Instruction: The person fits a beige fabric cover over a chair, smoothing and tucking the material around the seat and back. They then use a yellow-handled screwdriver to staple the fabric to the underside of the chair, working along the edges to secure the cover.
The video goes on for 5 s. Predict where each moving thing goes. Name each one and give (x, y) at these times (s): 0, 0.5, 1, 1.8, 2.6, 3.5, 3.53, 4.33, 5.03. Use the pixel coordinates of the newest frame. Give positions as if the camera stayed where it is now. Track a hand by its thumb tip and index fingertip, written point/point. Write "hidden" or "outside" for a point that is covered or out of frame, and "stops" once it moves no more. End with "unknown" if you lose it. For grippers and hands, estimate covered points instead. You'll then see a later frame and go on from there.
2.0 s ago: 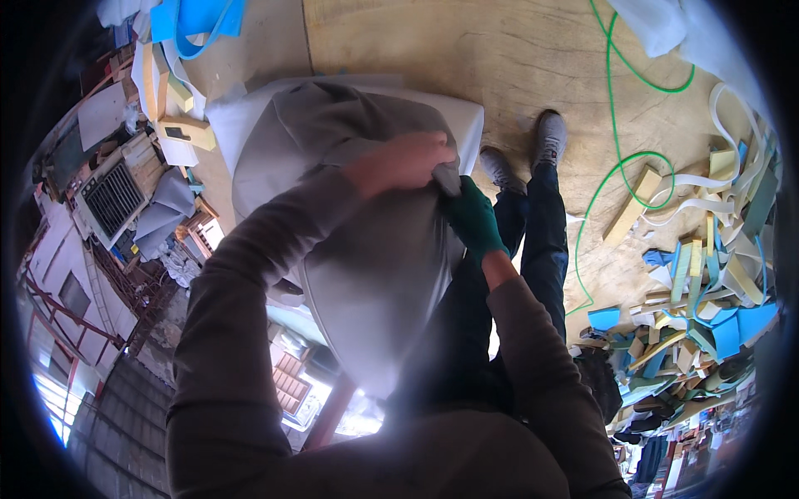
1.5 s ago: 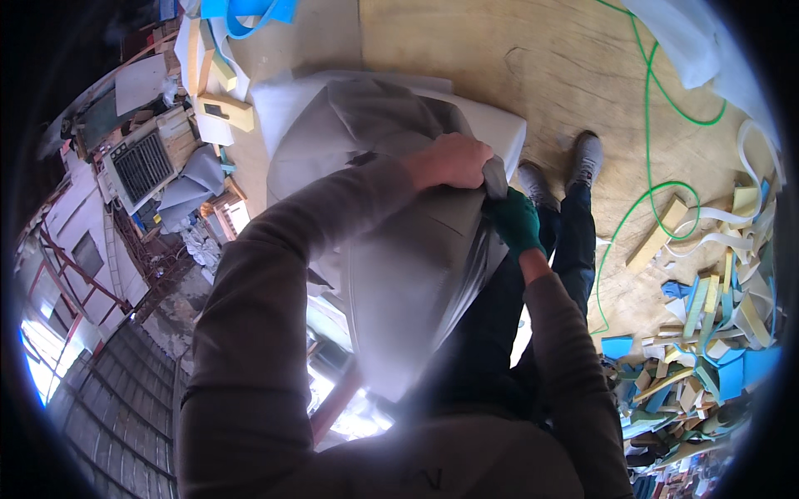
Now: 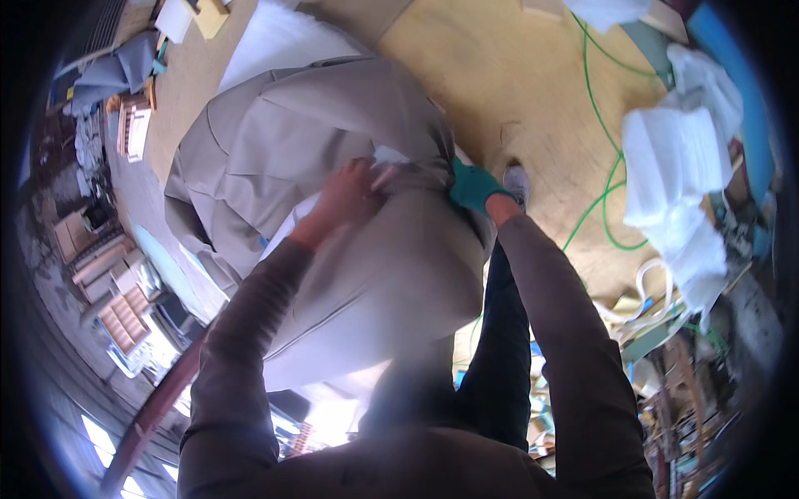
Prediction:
beige fabric chair cover: (337, 212) (336, 210) (337, 212) (344, 205) (348, 207) (344, 218) (343, 218) (320, 234) (271, 313)
left hand: (380, 198)/(378, 165) (386, 182)/(384, 172) (399, 181)/(395, 174) (406, 164)/(399, 165) (406, 158)/(399, 161) (425, 238)/(428, 225) (418, 230)/(421, 222) (318, 319)/(304, 296) (257, 335)/(257, 328)
right hand: (452, 185)/(452, 166) (454, 200)/(460, 182) (449, 188)/(464, 177) (435, 178)/(442, 171) (433, 164)/(456, 165) (435, 148)/(451, 159) (435, 147)/(452, 159) (471, 125)/(485, 127) (311, 267)/(304, 250)

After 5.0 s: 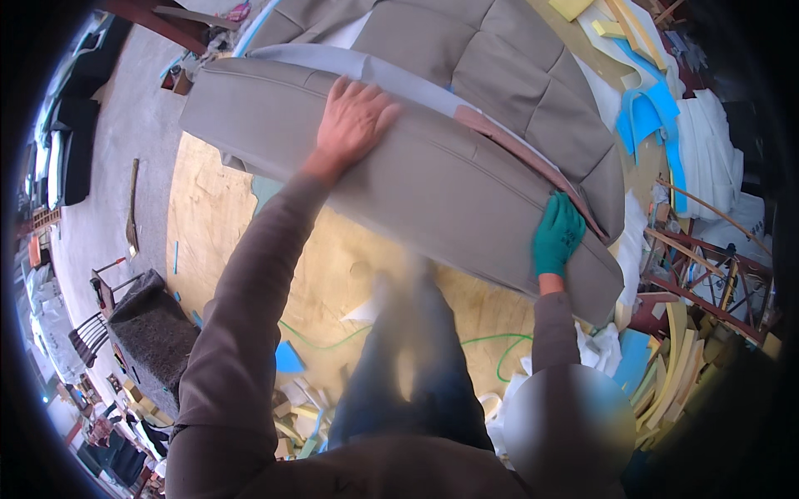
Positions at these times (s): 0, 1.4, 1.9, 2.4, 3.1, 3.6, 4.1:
beige fabric chair cover: (431, 131) (325, 72) (272, 54) (305, 71) (274, 66) (254, 56) (295, 70)
left hand: (394, 111)/(388, 105) (263, 106)/(269, 90) (229, 104)/(230, 98) (262, 88)/(269, 104) (236, 162)/(239, 148) (236, 94)/(243, 98) (258, 78)/(267, 99)
right hand: (546, 202)/(554, 191) (306, 87)/(308, 65) (294, 74)/(288, 61) (305, 75)/(313, 75) (267, 69)/(278, 61) (236, 85)/(242, 75) (291, 78)/(302, 80)

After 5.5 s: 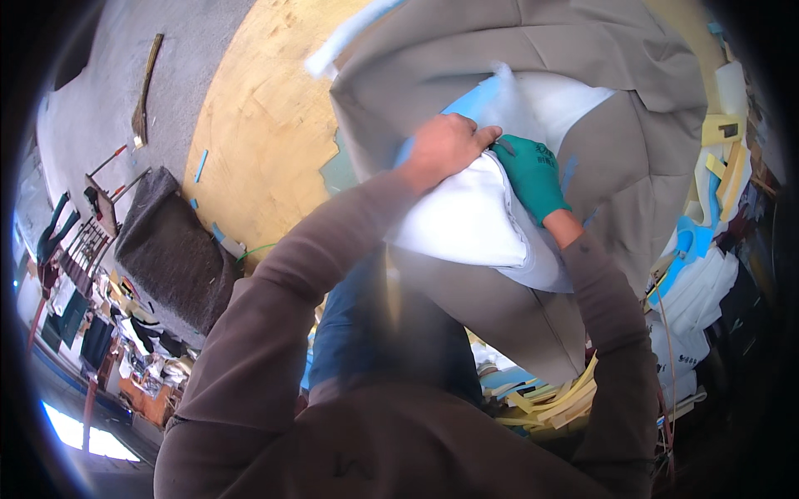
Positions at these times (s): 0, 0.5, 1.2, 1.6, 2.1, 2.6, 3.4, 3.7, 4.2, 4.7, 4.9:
beige fabric chair cover: (518, 175) (527, 172) (520, 169) (514, 170) (503, 166) (500, 169) (495, 172) (497, 169) (509, 161) (513, 179) (522, 175)
left hand: (492, 138)/(474, 141) (489, 144)/(477, 129) (483, 160)/(486, 139) (395, 202)/(397, 183) (450, 240)/(426, 202) (436, 193)/(427, 177) (436, 189)/(442, 182) (435, 185)/(434, 178) (426, 169)/(431, 171) (406, 172)/(407, 160) (426, 144)/(430, 121)
right hand: (494, 150)/(495, 151) (484, 142)/(484, 146) (478, 133)/(483, 133) (496, 134)/(505, 132) (439, 163)/(431, 145) (438, 151)/(445, 146) (439, 165)/(438, 159) (438, 162)/(435, 156) (430, 148)/(427, 139) (547, 239)/(571, 181) (547, 210)/(563, 154)

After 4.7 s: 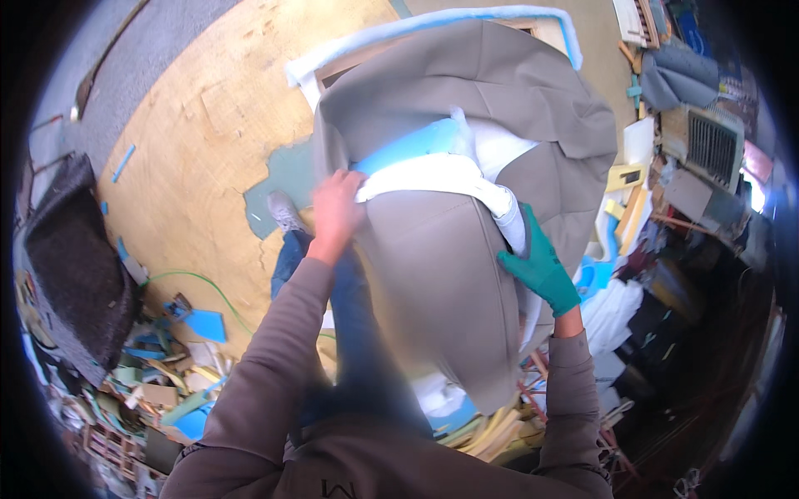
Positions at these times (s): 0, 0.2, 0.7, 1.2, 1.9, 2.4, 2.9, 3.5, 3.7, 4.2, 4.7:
beige fabric chair cover: (468, 200) (475, 197) (468, 191) (464, 190) (472, 191) (466, 189) (500, 252) (521, 336) (521, 342) (514, 352) (516, 366)
left hand: (358, 192)/(361, 181) (388, 164)/(394, 144) (429, 154)/(407, 148) (431, 159)/(415, 163) (397, 171)/(372, 188) (391, 165)/(367, 176) (358, 117)/(356, 105) (492, 324)/(508, 310) (496, 347)/(507, 335) (502, 344)/(509, 332) (498, 389)/(507, 384)
right hand: (500, 250)/(518, 201) (498, 225)/(513, 180) (461, 183)/(461, 168) (443, 183)/(439, 184) (461, 204)/(470, 181) (447, 197)/(461, 173) (462, 321)/(497, 321) (485, 352)/(504, 352) (493, 370)/(505, 371) (486, 381)/(491, 388) (467, 381)/(471, 373)

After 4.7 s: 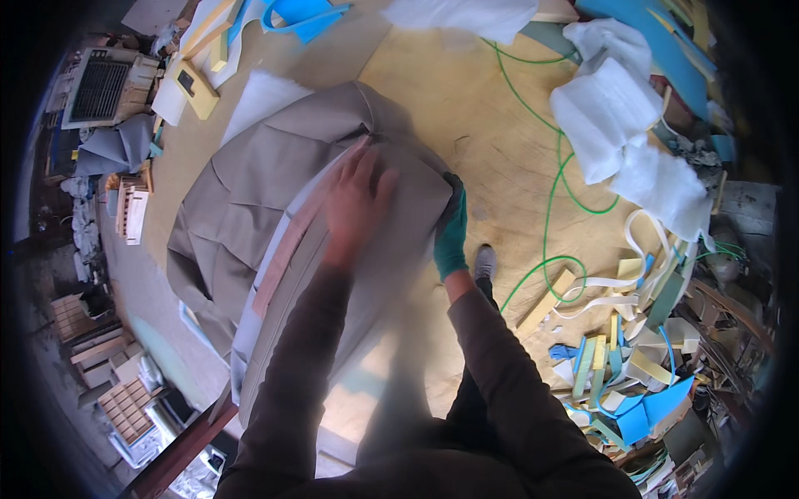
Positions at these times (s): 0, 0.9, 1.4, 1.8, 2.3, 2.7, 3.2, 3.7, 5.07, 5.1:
beige fabric chair cover: (300, 231) (325, 212) (329, 212) (324, 208) (304, 208) (300, 200) (307, 208) (317, 209) stops
left hand: (387, 176)/(372, 152) (376, 157)/(372, 153) (375, 167)/(364, 154) (375, 162)/(368, 155) (370, 192)/(355, 170) (379, 201)/(364, 180) (369, 173)/(369, 167) (380, 161)/(369, 157) (367, 168)/(358, 167) (367, 168)/(358, 168)
right hand: (447, 192)/(440, 175) (436, 212)/(429, 197) (441, 206)/(435, 191) (448, 191)/(439, 176) (460, 222)/(455, 208) (459, 207)/(438, 199) (406, 169)/(400, 140) (398, 161)/(404, 157) (390, 163)/(397, 160) (391, 163)/(397, 160)

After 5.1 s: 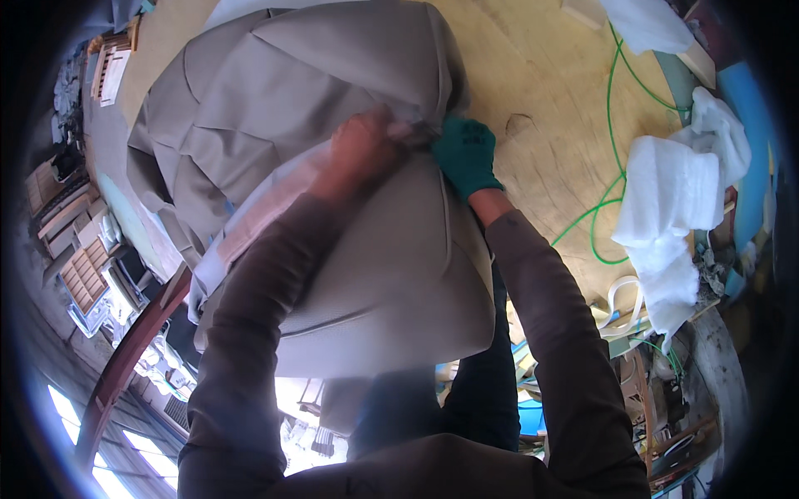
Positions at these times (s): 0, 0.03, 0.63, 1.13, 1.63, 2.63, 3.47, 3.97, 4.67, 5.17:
beige fabric chair cover: (312, 175) (314, 177) (324, 170) (340, 172) (347, 225) (397, 217) (353, 186) (349, 194) (277, 233) (269, 231)
left hand: (398, 137)/(386, 127) (397, 136)/(385, 127) (399, 123)/(396, 110) (388, 106)/(386, 81) (489, 286)/(494, 276) (473, 240)/(460, 231) (460, 203)/(468, 198) (515, 203)/(526, 181) (433, 239)/(421, 214) (456, 313)/(441, 268)
right hand: (432, 138)/(442, 135) (432, 138)/(442, 136) (420, 129)/(433, 122) (492, 323)/(486, 307) (435, 329)/(433, 325) (431, 338)/(435, 324) (450, 225)/(453, 225) (466, 246)/(484, 230) (452, 272)/(486, 228) (522, 185)/(508, 170)

